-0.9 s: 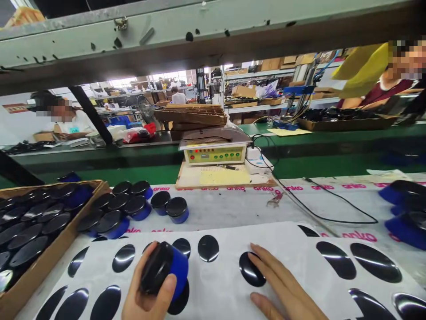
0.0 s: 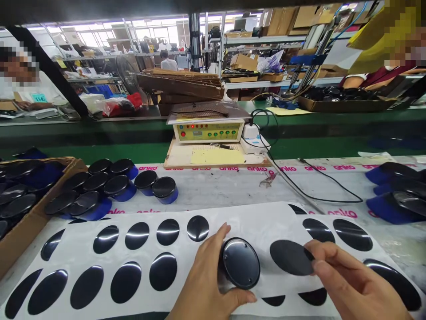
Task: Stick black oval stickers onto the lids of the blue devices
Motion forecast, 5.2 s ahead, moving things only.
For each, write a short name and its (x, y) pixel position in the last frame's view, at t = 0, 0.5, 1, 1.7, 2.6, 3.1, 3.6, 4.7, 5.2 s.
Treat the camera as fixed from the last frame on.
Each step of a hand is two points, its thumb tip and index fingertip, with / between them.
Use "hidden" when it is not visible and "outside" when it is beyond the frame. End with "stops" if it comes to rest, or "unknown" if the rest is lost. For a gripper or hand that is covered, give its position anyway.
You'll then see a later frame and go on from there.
blue device with black lid: (240, 263) (237, 260) (237, 261) (238, 259) (189, 180) (167, 145) (143, 146) stops
blue device with black lid: (165, 189) (165, 189) (165, 189) (165, 189) (165, 189) (165, 189) (165, 189) (202, 252) (242, 264)
black oval sticker: (292, 257) (246, 263) (240, 260) (239, 257) (188, 175) (168, 143) (142, 143) stops
black oval sticker: (198, 228) (198, 228) (198, 228) (198, 228) (198, 228) (198, 228) (198, 228) (232, 240) (278, 269)
white sticker backing sheet: (186, 253) (186, 253) (186, 253) (186, 253) (186, 253) (186, 253) (186, 253) (237, 260) (226, 259)
left hand: (246, 298)/(225, 226) (248, 295)/(232, 234) (247, 292)/(232, 234) (244, 288)/(233, 234) unknown
right hand: (305, 255)/(309, 257) (261, 248)/(265, 267) (255, 247)/(260, 264) (255, 247)/(261, 267) unknown

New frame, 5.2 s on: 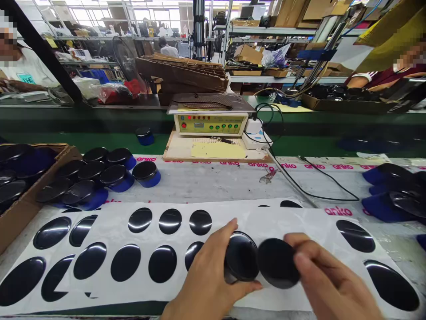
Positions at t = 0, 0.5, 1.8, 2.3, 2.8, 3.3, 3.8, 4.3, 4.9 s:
blue device with black lid: (240, 256) (237, 254) (240, 254) (207, 183) (150, 136) stops
blue device with black lid: (146, 173) (146, 173) (146, 173) (146, 173) (146, 173) (186, 230) (223, 255) (223, 253) (219, 251)
black oval sticker: (278, 262) (240, 252) (241, 253) (204, 180) (149, 132) stops
black oval sticker: (193, 256) (193, 256) (193, 256) (193, 256) (193, 256) (218, 241) (265, 252) (228, 254) (224, 252)
left hand: (251, 289)/(232, 221) (248, 278)/(228, 217) (242, 271)/(242, 226) (210, 194)/(214, 168) (166, 153)/(162, 146) (189, 235)/(178, 215) (234, 272)/(225, 220) (240, 281)/(220, 226) (238, 280)/(221, 227)
right hand: (290, 255)/(290, 266) (259, 243)/(263, 265) (250, 240)/(265, 264) unknown

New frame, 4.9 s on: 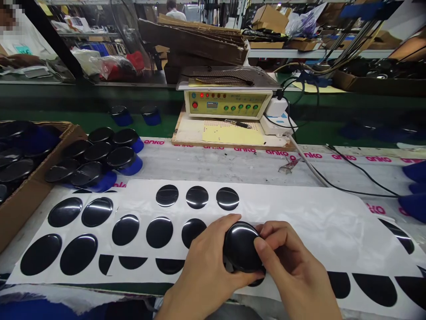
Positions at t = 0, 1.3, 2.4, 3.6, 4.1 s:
blue device with black lid: (242, 248) hidden (129, 119) stops
blue device with black lid: (124, 161) (124, 161) (239, 247) (239, 241) (239, 239)
black oval sticker: (244, 246) hidden (126, 114) stops
black oval sticker: (227, 198) (224, 200) hidden (242, 240) (240, 238)
right hand: (260, 236)/(266, 255) (241, 210)/(219, 205) unknown

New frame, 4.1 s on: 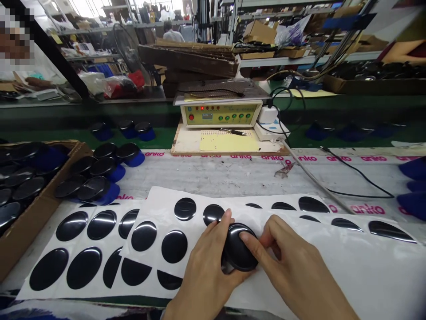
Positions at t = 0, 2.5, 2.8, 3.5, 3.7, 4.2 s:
blue device with black lid: (240, 247) (153, 129) stops
blue device with black lid: (130, 155) (130, 155) (130, 155) (201, 167) (233, 169) (232, 166)
blue device with black lid: (106, 152) (106, 152) (105, 150) (107, 151) (108, 151) (194, 166)
black oval sticker: (242, 246) (152, 125) stops
left hand: (247, 264)/(228, 213) (118, 144)/(111, 138) (108, 151)/(103, 143) unknown

